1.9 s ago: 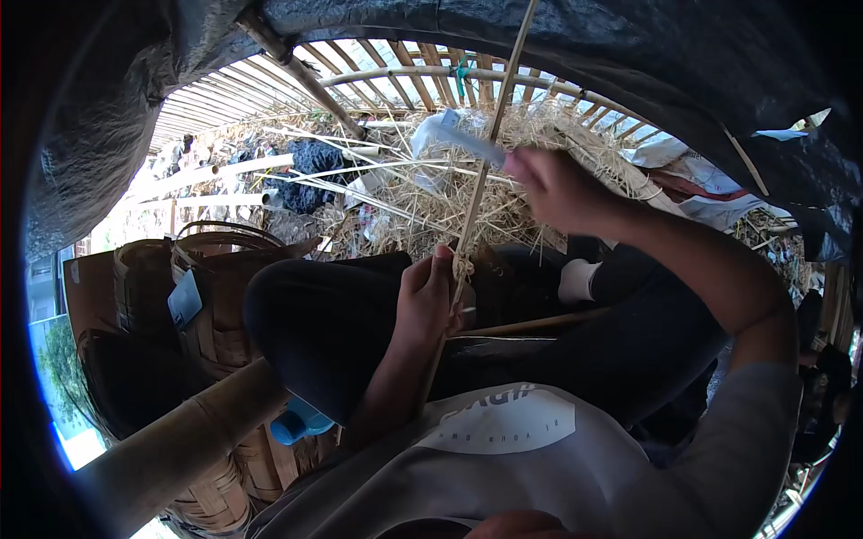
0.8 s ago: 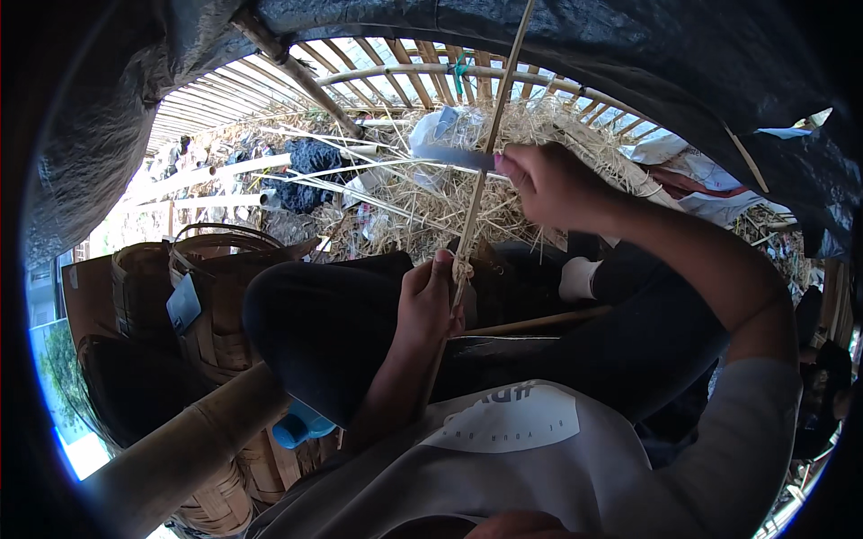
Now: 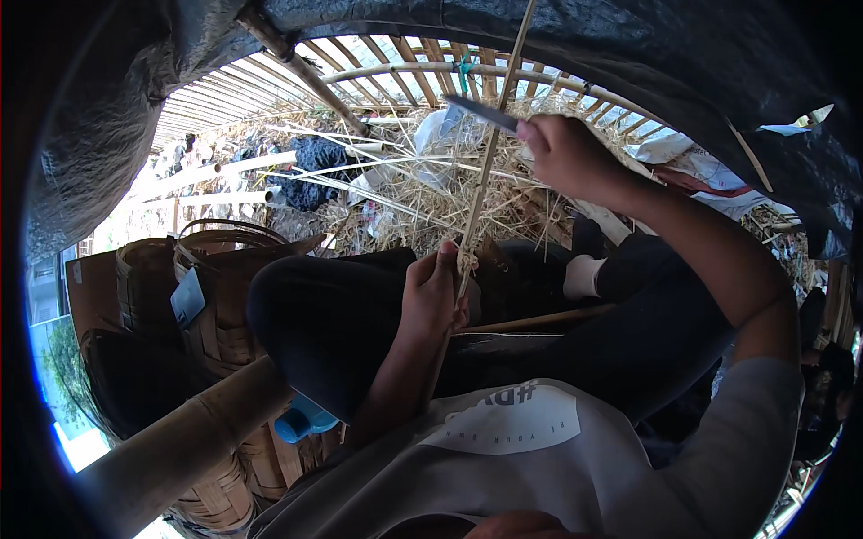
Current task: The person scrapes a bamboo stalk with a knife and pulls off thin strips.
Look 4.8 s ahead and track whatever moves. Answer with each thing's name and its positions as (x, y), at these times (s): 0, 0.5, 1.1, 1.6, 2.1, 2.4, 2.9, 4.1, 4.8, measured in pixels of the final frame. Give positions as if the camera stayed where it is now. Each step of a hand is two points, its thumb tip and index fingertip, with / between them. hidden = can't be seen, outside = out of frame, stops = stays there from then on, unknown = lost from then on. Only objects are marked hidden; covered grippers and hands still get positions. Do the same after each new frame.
knife with pink handle: (504, 121) (478, 186) (482, 166) (456, 236) (466, 239) (463, 242) (463, 244) (472, 244) (516, 117)
long bamboo strip: (477, 203) (477, 205) (475, 208) (476, 206) (481, 211) (485, 212) (488, 208) (497, 205) (495, 212)
left hand: (444, 241)/(472, 268) (444, 240)/(469, 268) (445, 243)/(463, 254) (442, 242)/(463, 253) (451, 244)/(468, 267) (455, 245)/(470, 273) (457, 246)/(472, 282) (464, 248)/(478, 275) (460, 241)/(489, 263)
right hand: (522, 134)/(533, 156) (513, 162)/(523, 185) (504, 172)/(511, 193) (477, 245)/(495, 258) (478, 251)/(510, 254) (478, 220)/(517, 252) (482, 213)/(512, 246) (483, 212)/(509, 258) (532, 124)/(548, 145)

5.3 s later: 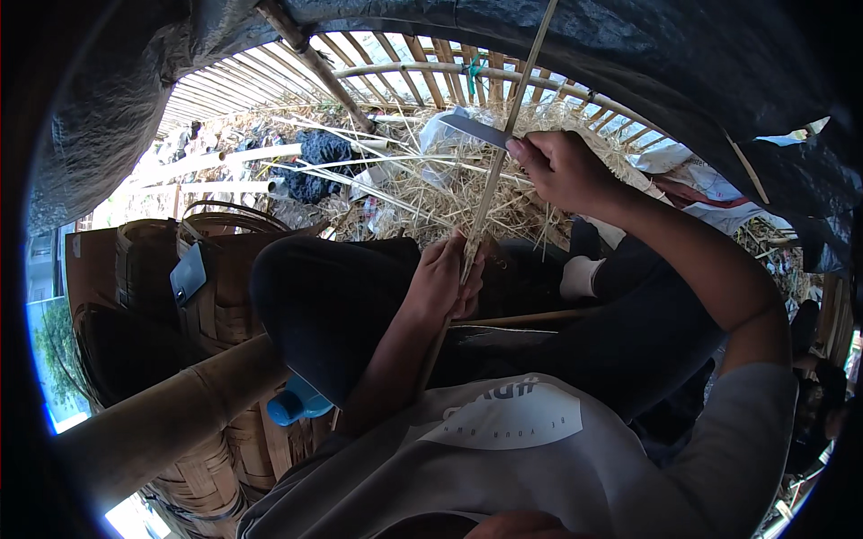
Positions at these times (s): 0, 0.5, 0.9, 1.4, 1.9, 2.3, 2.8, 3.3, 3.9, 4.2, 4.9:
knife with pink handle: (495, 136) (515, 120) (500, 138) (502, 117) (502, 113) (475, 168) (475, 173) (472, 176) (532, 96) (557, 93) (514, 129)
right hand: (511, 146)/(532, 174) (529, 126)/(544, 150) (514, 151)/(526, 173) (515, 136)/(523, 155) (518, 119)/(526, 143) (498, 164)/(510, 190) (494, 181)/(503, 199) (493, 170)/(504, 197) (538, 126)/(535, 159) (532, 147)/(537, 177) (530, 148)/(529, 179)

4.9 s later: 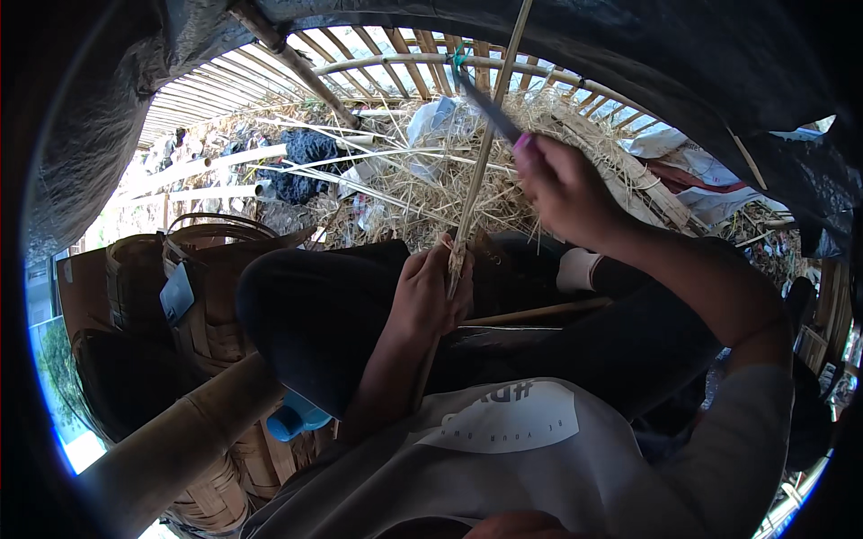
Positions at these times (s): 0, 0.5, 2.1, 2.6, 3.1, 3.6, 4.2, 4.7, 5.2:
knife with pink handle: (504, 125) (500, 132) (452, 233) (458, 241) (461, 229) (464, 232) (466, 221) (495, 161) (506, 137)
long bamboo strip: (469, 205) (471, 203) (478, 202) (485, 189) (488, 189) (490, 190) (485, 189) (491, 188) (476, 180)
left hand: (439, 235)/(468, 267) (442, 235)/(469, 267) (415, 221)/(476, 265) (414, 223)/(477, 266) (425, 230)/(478, 267) (424, 226)/(480, 271) (422, 222)/(476, 270) (457, 229)/(485, 266) (446, 232)/(474, 269)
right hand: (522, 147)/(522, 179) (510, 165)/(515, 189) (480, 226)/(511, 252) (476, 216)/(516, 246) (474, 213)/(512, 254) (480, 202)/(518, 260) (487, 193)/(532, 250) (526, 182)/(533, 177) (523, 143)/(547, 150)

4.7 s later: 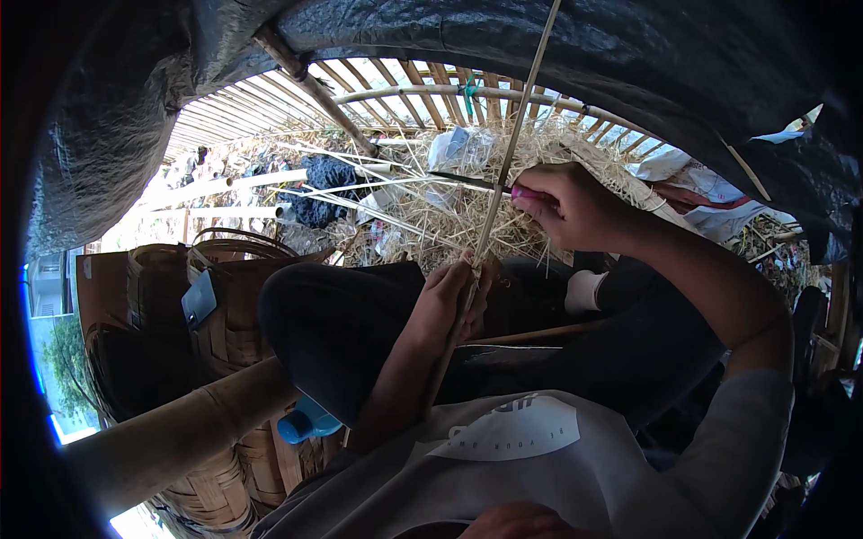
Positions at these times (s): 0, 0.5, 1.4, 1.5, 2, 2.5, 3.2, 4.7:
knife with pink handle: (495, 186) (505, 164) (490, 172) (527, 112) (496, 171) (475, 197) (513, 104) (451, 133)
long bamboo strip: (492, 212) (478, 204) (474, 207) (478, 208) (476, 214) (473, 216) (486, 213) (443, 249)
left hand: (461, 249)/(488, 283) (452, 251)/(478, 285) (447, 256)/(471, 291) (447, 257)/(469, 292) (453, 259)/(470, 290) (454, 261)/(470, 290) (457, 251)/(476, 284) (425, 235)/(440, 274)
right hand: (522, 204)/(530, 200) (520, 169)/(543, 174) (517, 157)/(538, 163) (527, 132)/(549, 142) (515, 159)/(534, 169) (504, 163)/(530, 183) (487, 114)/(529, 127) (465, 115)/(504, 149)

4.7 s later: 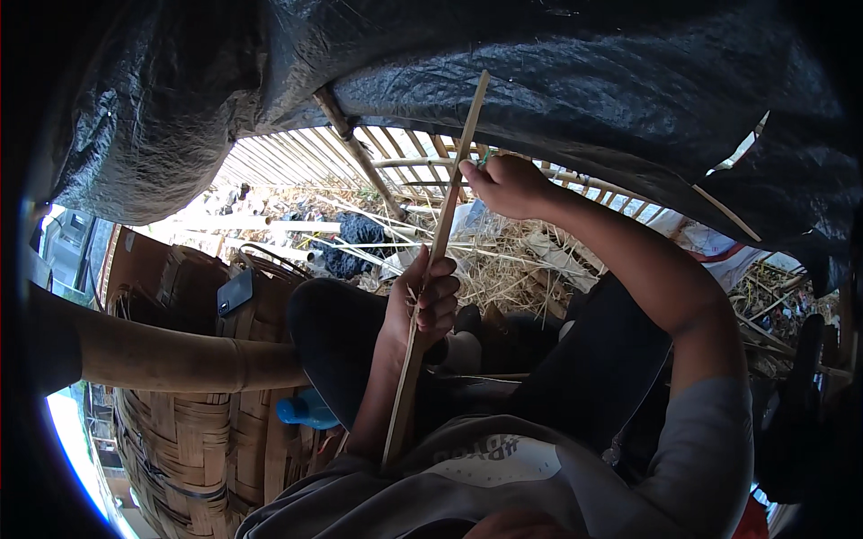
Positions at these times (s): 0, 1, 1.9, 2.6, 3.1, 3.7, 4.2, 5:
knife with pink handle: (452, 183) (501, 157) (530, 140) (513, 132) (513, 127) (519, 120) (500, 154) (501, 144)
long bamboo strip: (437, 259) (454, 263) (462, 265) (459, 266) (459, 261) (463, 261) (449, 268) (452, 269)
left hand: (426, 249)/(433, 274) (437, 274)/(445, 297) (449, 271)/(457, 299) (444, 274)/(455, 303) (442, 276)/(451, 304) (447, 277)/(462, 308) (441, 279)/(454, 310) (439, 276)/(451, 305)
right hand: (460, 169)/(491, 198) (510, 155)/(531, 177) (535, 135)/(546, 155) (519, 130)/(551, 149) (514, 126)/(545, 142) (521, 120)/(548, 132) (505, 148)/(532, 166) (495, 156)/(519, 174)

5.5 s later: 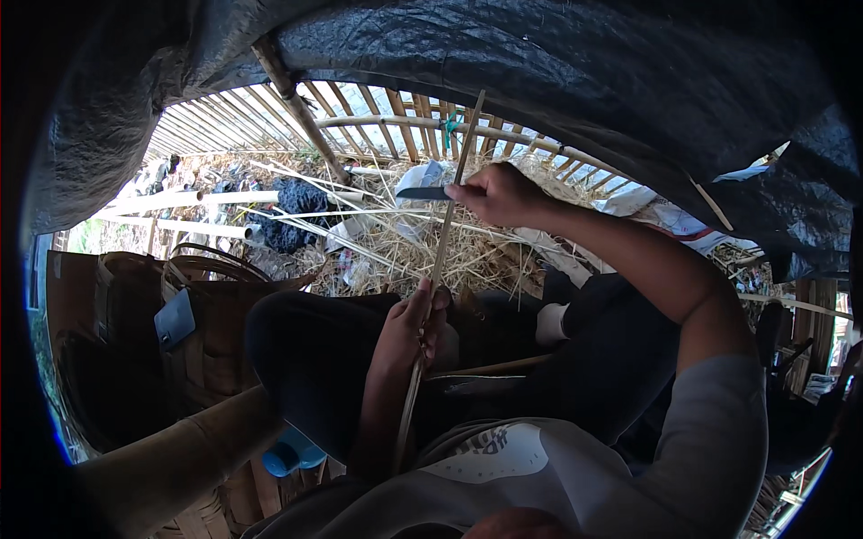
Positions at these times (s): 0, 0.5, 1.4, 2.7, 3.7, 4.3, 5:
knife with pink handle: (438, 193) (440, 206) (459, 231) (462, 179) (497, 61) (501, 82) (560, 79)
long bamboo strip: (437, 274) (442, 274) (441, 251) (439, 256) (442, 283) (450, 293) (474, 315)
left hand: (423, 279)/(445, 308) (430, 281)/(450, 309) (416, 282)/(441, 312) (418, 287)/(438, 314) (428, 268)/(455, 271) (463, 310)/(464, 310) (455, 360)/(499, 331)
right hand: (458, 179)/(492, 201) (458, 194)/(489, 215) (487, 225)/(488, 212) (484, 167)/(512, 186) (499, 78)/(491, 94) (489, 93)/(487, 99) (550, 84)/(539, 61)

